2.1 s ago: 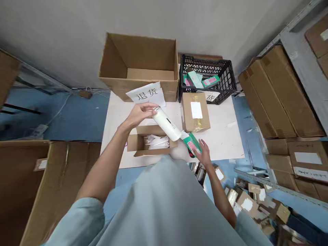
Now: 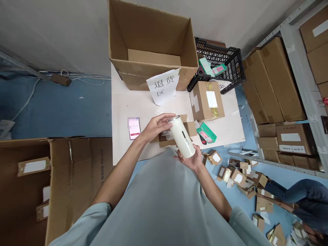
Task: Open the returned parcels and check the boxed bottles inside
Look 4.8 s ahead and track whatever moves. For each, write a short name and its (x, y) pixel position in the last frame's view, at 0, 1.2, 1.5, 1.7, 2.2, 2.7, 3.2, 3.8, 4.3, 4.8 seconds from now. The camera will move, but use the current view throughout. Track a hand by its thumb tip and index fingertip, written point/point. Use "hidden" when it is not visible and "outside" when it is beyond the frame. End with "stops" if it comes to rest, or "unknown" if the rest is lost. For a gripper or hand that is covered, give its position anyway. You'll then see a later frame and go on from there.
white insulated bottle: (182, 137) (211, 131) (214, 133) (214, 134) (215, 135) (217, 134) (216, 131) (200, 125) (211, 130) (231, 119)
green bottle box: (207, 133) (207, 133) (207, 133) (207, 133) (207, 133) (207, 133) (207, 133) (204, 129) (204, 129) (215, 132)
left hand: (174, 124)/(176, 116) (210, 120)/(202, 122) (213, 122)/(205, 123) (213, 125)/(206, 124) (213, 125)/(204, 128) (217, 125)/(209, 127) (220, 131)/(211, 119) (200, 122)/(183, 110) (210, 126)/(194, 109) (232, 119)/(217, 98)
right hand: (192, 142)/(178, 146) (216, 133)/(208, 140) (217, 133)/(211, 143) (217, 132)/(212, 144) (217, 133)/(213, 144) (219, 133)/(213, 143) (216, 132)/(213, 142) (205, 134)/(208, 125) (207, 134)/(208, 125) (219, 136)/(219, 127)

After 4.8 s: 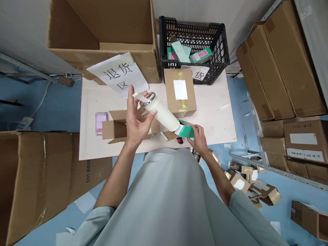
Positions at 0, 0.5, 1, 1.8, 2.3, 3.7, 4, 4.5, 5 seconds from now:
white insulated bottle: (163, 114) (160, 119) (166, 123) (166, 121) (169, 121) (166, 125) (168, 128) (168, 128) hidden
green bottle box: (186, 131) (183, 132) (174, 140) (174, 137) (173, 133) (167, 133) (168, 137) (169, 133) (168, 133)
left hand: (158, 114)/(134, 83) (157, 124)/(132, 96) (163, 125)/(154, 108) (161, 118)/(161, 104) (164, 122)/(165, 110) (165, 130)/(168, 125) (166, 132)/(168, 129) (162, 130)/(165, 121) (165, 133)/(163, 125)
right hand: (189, 136)/(189, 125) (185, 137)/(186, 123) (173, 137)/(182, 120) (175, 134)/(177, 123) (177, 132)/(177, 120) (170, 133)/(168, 124) (172, 134)/(169, 132) (174, 134)/(170, 125) (172, 131)/(170, 125)

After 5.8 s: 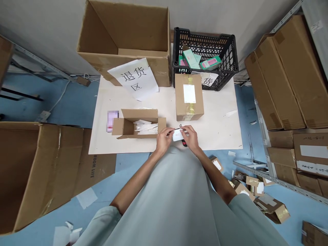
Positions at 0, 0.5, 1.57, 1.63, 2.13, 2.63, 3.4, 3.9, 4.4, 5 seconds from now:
green bottle box: (177, 135) (178, 135) (178, 134) (176, 133) (177, 111) (185, 100) (216, 65) stops
small open cardboard box with padding: (139, 125) (139, 125) (139, 125) (139, 125) (139, 125) (139, 125) (139, 125) (140, 127) (140, 135) (141, 132)
white wrapping paper: hidden hidden hidden hidden hidden (142, 110) (142, 110) (142, 110) (142, 110) (147, 116)
left hand: (173, 131)/(175, 130) (172, 131)/(175, 130) (177, 138)/(180, 130) (176, 135)/(177, 127) (173, 86)/(171, 89) (189, 66)/(183, 69) (159, 98)/(159, 97) (117, 123)/(116, 122) (116, 130)/(122, 130) (145, 126)/(149, 108)
right hand: (181, 130)/(179, 128) (181, 128)/(178, 128) (184, 127)/(182, 127) (186, 129)/(184, 128) (189, 128)/(196, 116) (195, 97)/(198, 96) (180, 95)/(180, 96) (157, 122)/(159, 125) unknown

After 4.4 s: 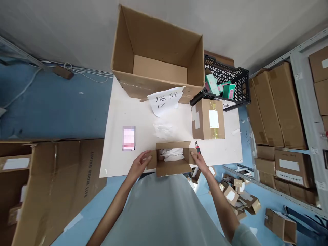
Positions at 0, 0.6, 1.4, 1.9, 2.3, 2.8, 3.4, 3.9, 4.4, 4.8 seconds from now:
small open cardboard box with padding: (172, 158) (172, 154) (172, 154) (172, 154) (175, 157) (173, 153) (185, 156) (238, 189) (257, 216) hidden
white wrapping paper: (164, 130) (167, 133) (166, 125) (178, 151) (175, 157) (172, 153) (184, 156) (237, 189) (256, 215) hidden
left hand: (152, 155)/(150, 151) (164, 142)/(168, 124) (164, 124)/(165, 122) (172, 155)/(179, 148) (162, 158)/(163, 146) (158, 160)/(155, 150) (167, 145)/(171, 143) (231, 178)/(228, 170) (258, 204)/(254, 197) (231, 181)/(225, 175)

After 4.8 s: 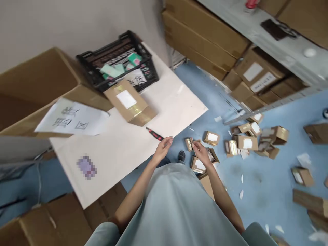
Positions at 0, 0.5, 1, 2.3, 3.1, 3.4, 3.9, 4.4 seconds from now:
taped cardboard parcel with white labels: (130, 103) (130, 103) (129, 106) (116, 155) (115, 156) (120, 152) (112, 149) (117, 154)
left hand: (173, 141)/(174, 138) (120, 154)/(126, 150) (81, 147)/(89, 142) (104, 178)/(99, 170) (84, 168)/(96, 167) (94, 176)/(105, 172) (91, 176)/(98, 172) (89, 171)/(95, 167)
right hand: (192, 144)/(191, 142) (134, 119)/(141, 121) (131, 118)/(137, 117) (128, 156)/(131, 140) unknown

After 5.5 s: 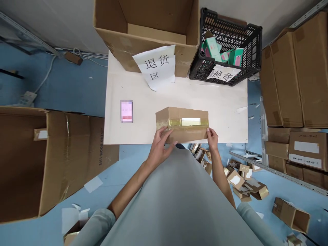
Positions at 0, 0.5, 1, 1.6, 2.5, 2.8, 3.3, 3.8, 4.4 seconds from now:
taped cardboard parcel with white labels: (182, 125) (167, 125) (161, 125) (177, 132) (170, 118) (171, 117) (174, 119) (170, 119) (170, 119)
red and black utility knife: (199, 124) (199, 124) (199, 124) (198, 124) (198, 124) (201, 121) (163, 116) (149, 118) (149, 117)
left hand: (175, 142)/(174, 129) (145, 132)/(146, 128) (135, 128)/(133, 129) (155, 137)/(153, 133) (148, 117)/(145, 114) (151, 118)/(148, 114) (154, 121)/(155, 116) stops
right hand: (208, 128)/(205, 128) (190, 128)/(189, 128) (173, 127)/(177, 127) (199, 136)/(197, 138) (195, 129)/(198, 126) (200, 127)/(202, 125) (174, 121)/(171, 116) (170, 121)/(162, 117) (167, 121)/(163, 118)

